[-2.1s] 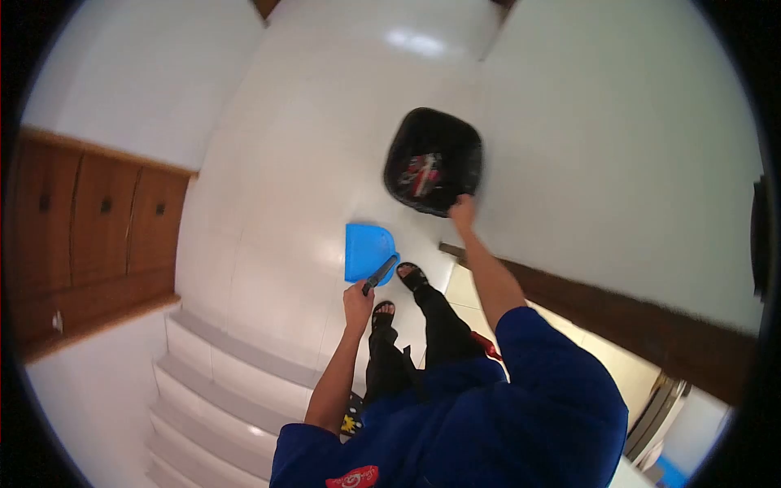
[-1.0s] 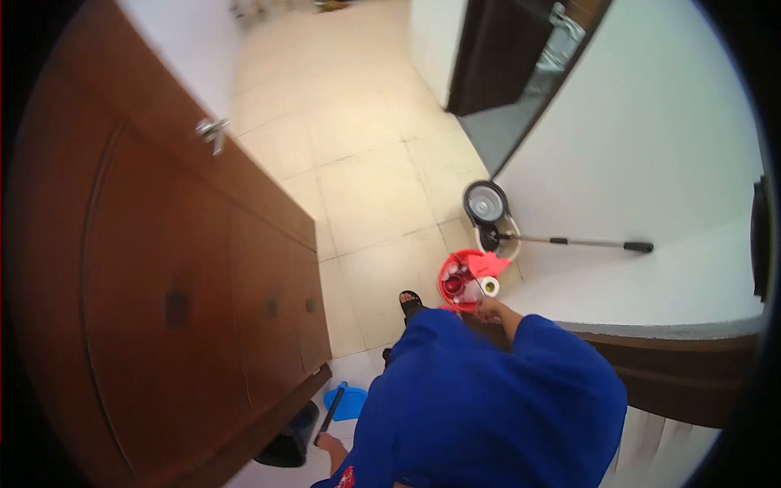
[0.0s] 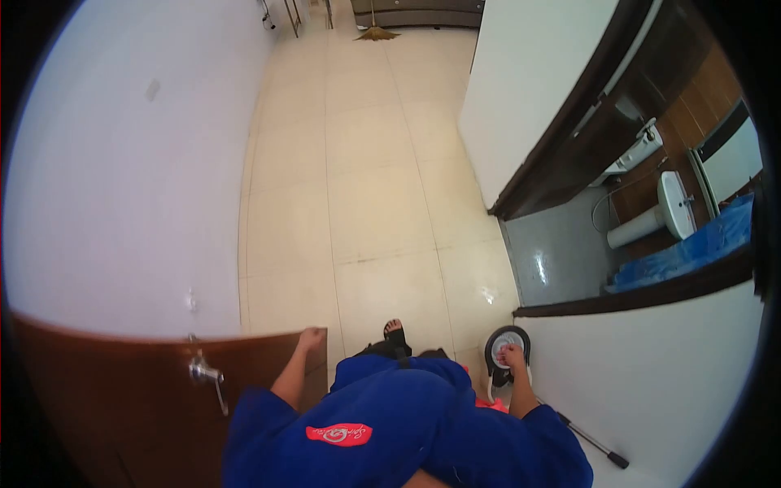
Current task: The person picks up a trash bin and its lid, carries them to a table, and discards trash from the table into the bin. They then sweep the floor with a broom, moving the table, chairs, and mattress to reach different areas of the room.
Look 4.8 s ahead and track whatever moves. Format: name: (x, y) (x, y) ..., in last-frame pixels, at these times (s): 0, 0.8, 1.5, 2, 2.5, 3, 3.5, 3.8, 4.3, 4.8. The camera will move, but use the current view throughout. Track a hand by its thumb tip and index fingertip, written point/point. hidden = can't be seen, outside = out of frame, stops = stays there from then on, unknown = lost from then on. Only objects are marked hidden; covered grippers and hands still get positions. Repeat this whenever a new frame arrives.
straw broom with wooden handle: (375, 27) (375, 27) (375, 27) (375, 27) (375, 27) (372, 28) (364, 34) (337, 29) (316, 87) (355, 76)
left hand: (322, 333)/(320, 336) (334, 202)/(334, 208) (319, 45)/(319, 49) (327, 63)/(326, 66) (310, 24)/(311, 24) (323, 18)/(324, 20) (332, 5)/(334, 7) (339, 13)/(341, 15) (350, 27)/(353, 29) (367, 30)/(370, 31)
right hand: (505, 349)/(502, 348) (467, 122)/(466, 123) (428, 104)/(426, 106) (395, 14)/(395, 16) outside/(371, 1) outside outside outside (339, 18)/(336, 22) (346, 38)/(345, 42)

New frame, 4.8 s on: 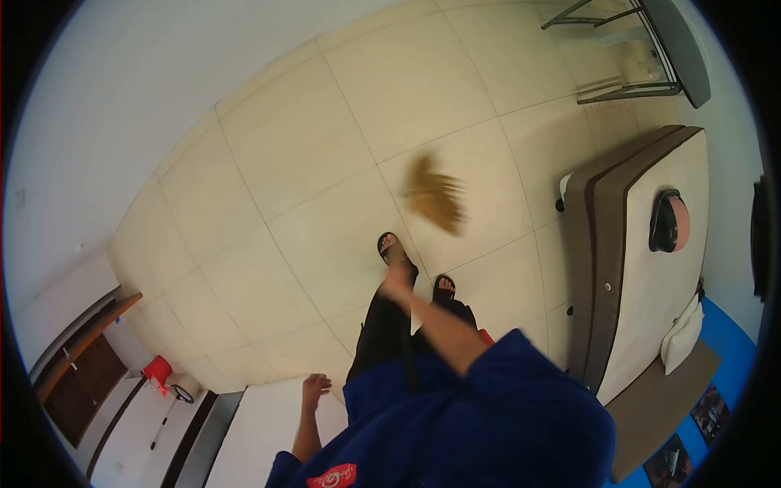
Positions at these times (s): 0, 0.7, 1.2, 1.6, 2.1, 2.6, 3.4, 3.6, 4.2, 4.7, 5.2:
straw broom with wooden handle: (425, 207) (543, 89) (235, 211) (503, 59) (196, 238) (419, 38) (339, 37) (229, 172) (258, 139) (159, 237) (185, 193)
left hand: (322, 376)/(326, 377) (324, 349)/(327, 350) (363, 305)/(366, 309) (375, 336)/(380, 338) (292, 355)/(299, 356) (271, 321)/(279, 321) (298, 301)/(305, 297) (263, 312)/(270, 310) (274, 316)/(280, 312) (279, 324)/(283, 319) (218, 292)/(222, 286)
right hand: (386, 275)/(386, 265) (583, 181)/(580, 173) (371, 161)/(354, 155) (515, 90)/(516, 87) (260, 206)/(243, 199) (339, 67)/(341, 65) (267, 62)/(268, 60) (173, 212)/(173, 212) (184, 215)/(184, 214) (132, 247)/(133, 244) (133, 241)/(132, 237)

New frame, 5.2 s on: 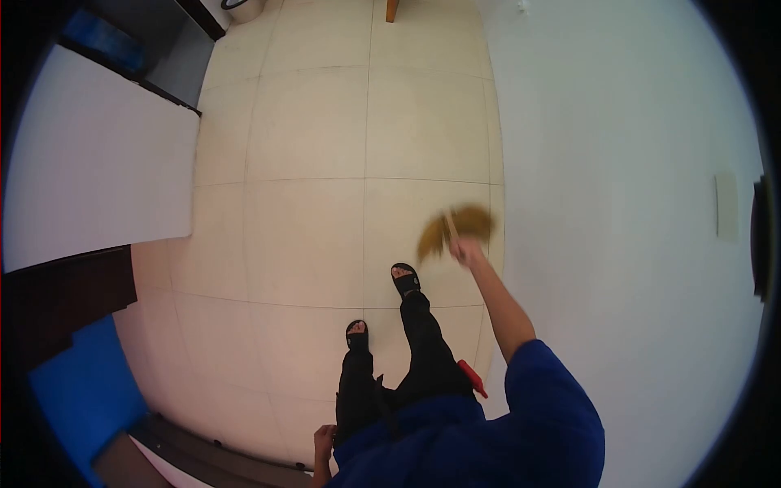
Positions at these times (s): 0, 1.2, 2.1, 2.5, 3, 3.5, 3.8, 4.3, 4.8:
straw broom with wooden handle: (450, 222) (415, 184) (320, 398) (267, 204) (369, 478) (291, 464) (241, 359) (267, 463) (175, 340)
left hand: (332, 426)/(336, 427) (429, 460)/(432, 458) (456, 451)/(459, 447) (488, 429)/(487, 424) (459, 439)/(460, 434) (469, 465)/(472, 462) (434, 473)/(437, 469) (365, 487)/(370, 484) outside/(328, 486)
right hand: (454, 236)/(459, 245) (440, 225)/(438, 214) (349, 371)/(347, 372) (329, 227)/(330, 231) (374, 456)/(370, 454) (303, 448)/(302, 448) (272, 366)/(275, 366) (273, 447)/(274, 447) (196, 341)/(198, 343)

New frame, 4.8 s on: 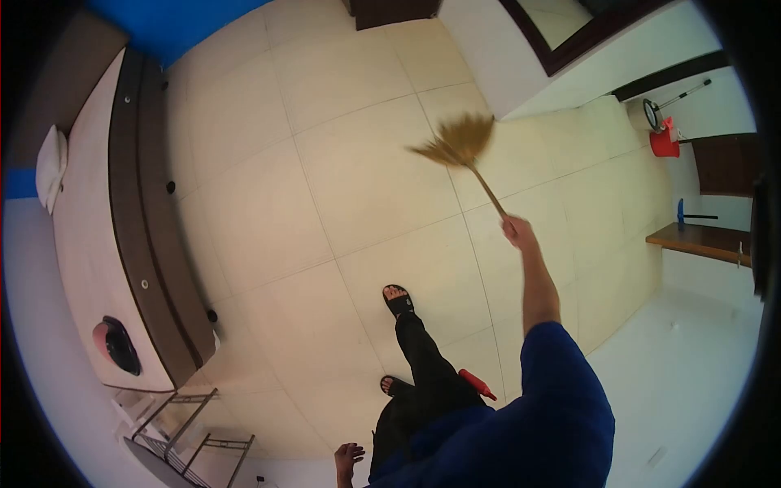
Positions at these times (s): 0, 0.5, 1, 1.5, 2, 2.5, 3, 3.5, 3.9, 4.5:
straw broom with wooden handle: (471, 166) (435, 213) (568, 267) (351, 204) (602, 182) (621, 169) (356, 186) (268, 112) (205, 149) (141, 272)
left hand: (353, 446)/(356, 446) (332, 431)/(335, 431) (305, 430)/(309, 430) (290, 398)/(291, 398) (339, 384)/(337, 387) (318, 364)/(317, 365) (310, 356)/(308, 352) (221, 384)/(228, 384) (278, 399)/(285, 398) (211, 461)/(213, 458)
right hand: (501, 216)/(504, 223) (505, 292)/(501, 281) (530, 343)/(528, 345) (395, 263)/(391, 256) (571, 226)/(572, 225) (572, 213)/(572, 215) (470, 297)/(462, 287) (284, 148)/(288, 147) (222, 146)/(217, 148) (147, 261)/(144, 264)

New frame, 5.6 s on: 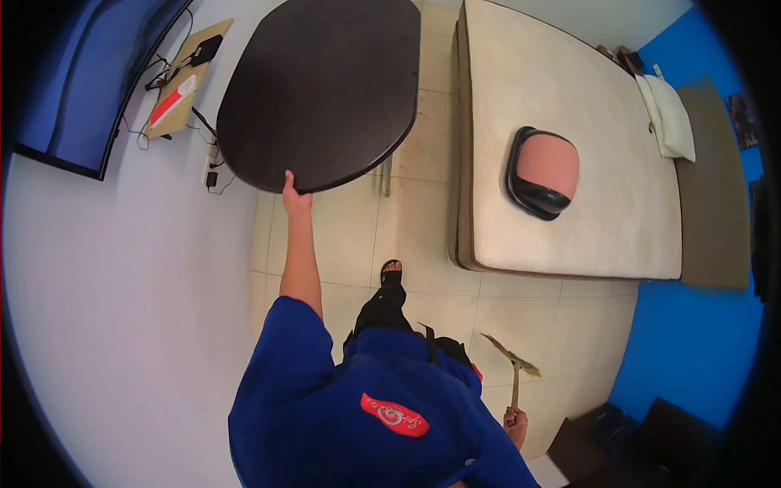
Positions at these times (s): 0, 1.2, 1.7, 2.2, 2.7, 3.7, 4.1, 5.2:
straw broom with wooden handle: (516, 367) (469, 455) outside (369, 436) (373, 427) (368, 345) (324, 152) outside
dark oval folding table: (321, 93) (286, 410) (295, 472) (300, 434) (286, 419) (248, 405) stops
left hand: (287, 172)/(293, 167) outside/(279, 479) outside outside (299, 485)/(301, 476) (262, 447)/(253, 449) (262, 319)/(247, 314) (364, 160)/(365, 164)
right hand: (516, 405)/(515, 410) (481, 471)/(480, 477) outside (362, 447)/(367, 442) (337, 439)/(347, 436) (427, 411)/(427, 405) (424, 261)/(426, 240) (435, 33)/(428, 33)

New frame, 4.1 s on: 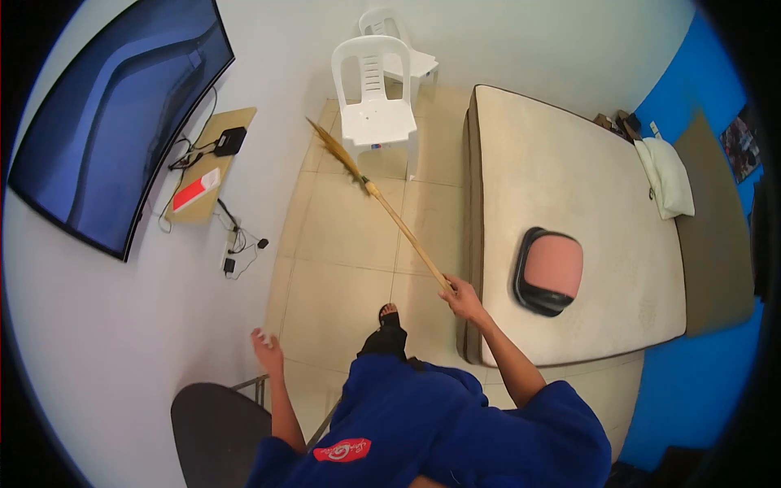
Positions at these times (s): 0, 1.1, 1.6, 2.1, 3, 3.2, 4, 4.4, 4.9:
straw broom with wooden handle: (372, 189) (408, 87) outside (401, 14) (396, 32) (400, 47) (367, 91) (316, 206) (349, 143)
white plastic chair: (376, 110) (376, 110) (376, 110) (376, 110) (391, 98) (395, 99) (410, 235) (411, 257) (405, 294)
left hand: (273, 339)/(260, 331) (394, 217)/(394, 221) (389, 154)/(389, 159) (394, 58)/(395, 63) (401, 37)/(412, 37) (422, 33)/(427, 32) (429, 136)/(433, 133) (428, 168)/(430, 158) (440, 243)/(439, 227)
right hand: (444, 291)/(446, 275) (458, 123)/(452, 123) (492, 30)/(488, 31) (458, 30)/(454, 32) (437, 22)/(431, 25) (429, 33)/(423, 36) (392, 92)/(395, 91) (347, 166)/(352, 166) (379, 109)/(381, 105)

